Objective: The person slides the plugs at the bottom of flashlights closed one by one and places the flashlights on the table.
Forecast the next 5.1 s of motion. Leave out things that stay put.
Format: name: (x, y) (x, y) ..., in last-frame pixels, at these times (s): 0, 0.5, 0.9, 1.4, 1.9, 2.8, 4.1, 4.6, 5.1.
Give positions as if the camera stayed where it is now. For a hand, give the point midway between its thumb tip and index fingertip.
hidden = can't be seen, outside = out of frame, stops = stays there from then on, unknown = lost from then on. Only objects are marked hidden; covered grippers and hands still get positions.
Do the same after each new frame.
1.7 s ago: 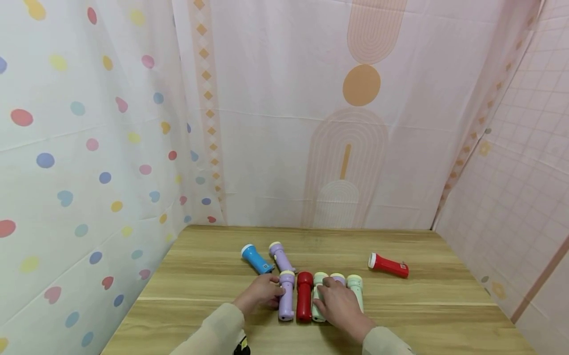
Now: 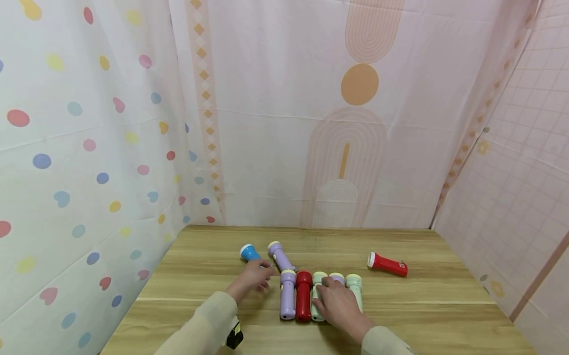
lavender flashlight: (280, 256) (280, 256) (281, 256) (282, 258) (283, 259) (285, 257) (287, 242) (284, 238) (284, 236)
left hand: (260, 268) (262, 256) (262, 251) (266, 253) (269, 253) (273, 254) (275, 240) (272, 233) (274, 235)

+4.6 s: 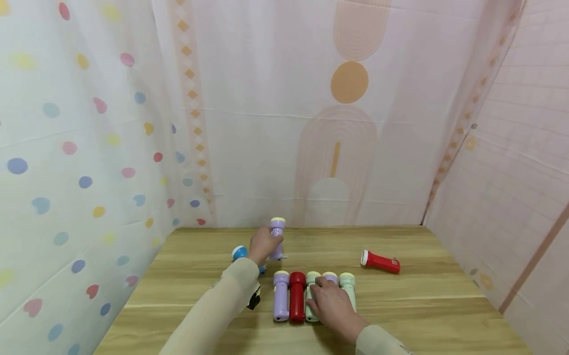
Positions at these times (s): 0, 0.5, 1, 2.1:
left hand: (265, 234) (266, 236) (267, 238) (272, 245)
right hand: (296, 294) (297, 296) (296, 294) (284, 267)

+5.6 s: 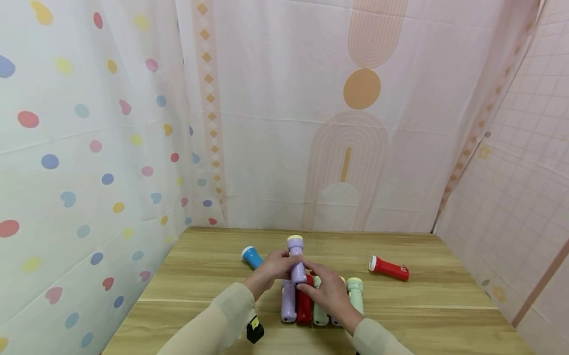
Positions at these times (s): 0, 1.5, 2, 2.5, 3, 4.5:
lavender flashlight: (297, 258) (284, 259) (280, 265) (272, 278) (271, 291) (273, 295)
left hand: (286, 257) (275, 256) (270, 262) (262, 275) (259, 287) (256, 285)
right hand: (287, 272) (302, 293) stops

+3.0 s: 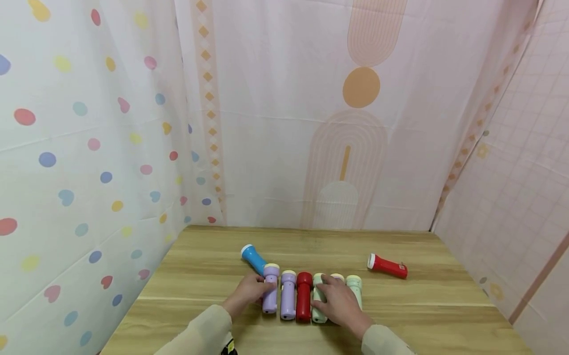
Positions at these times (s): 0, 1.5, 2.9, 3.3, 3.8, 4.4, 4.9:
left hand: (259, 285) (256, 283) (237, 262) (238, 258) (244, 257) (238, 257) (234, 256)

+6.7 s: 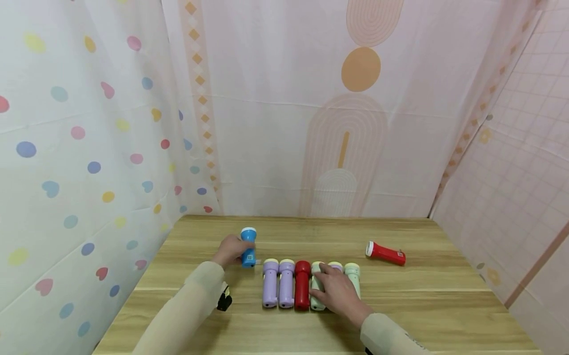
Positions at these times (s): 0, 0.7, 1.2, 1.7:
blue flashlight: (248, 247) (255, 245) (263, 245) (273, 245)
left hand: (237, 247) (244, 244) (252, 244) (260, 243)

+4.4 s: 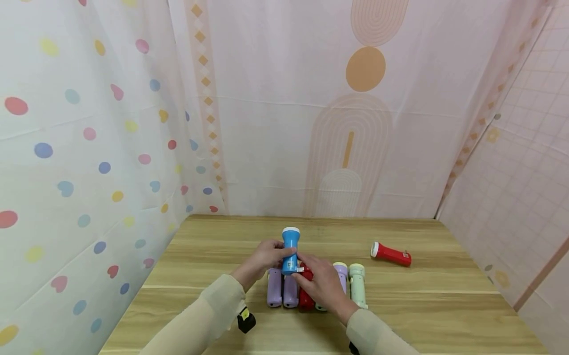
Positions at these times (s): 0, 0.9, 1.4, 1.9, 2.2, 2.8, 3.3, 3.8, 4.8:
blue flashlight: (290, 250) (292, 252) (293, 253) (293, 253) (291, 253) (289, 253) (282, 253) (274, 255) (256, 274)
left hand: (280, 248) (281, 250) (281, 250) (282, 250) (280, 249) (278, 249) (271, 250) (262, 252) (246, 273)
right hand: (280, 261) (281, 262) (281, 262) (280, 263) (280, 263) (285, 267) (289, 271) (291, 281) (292, 282)

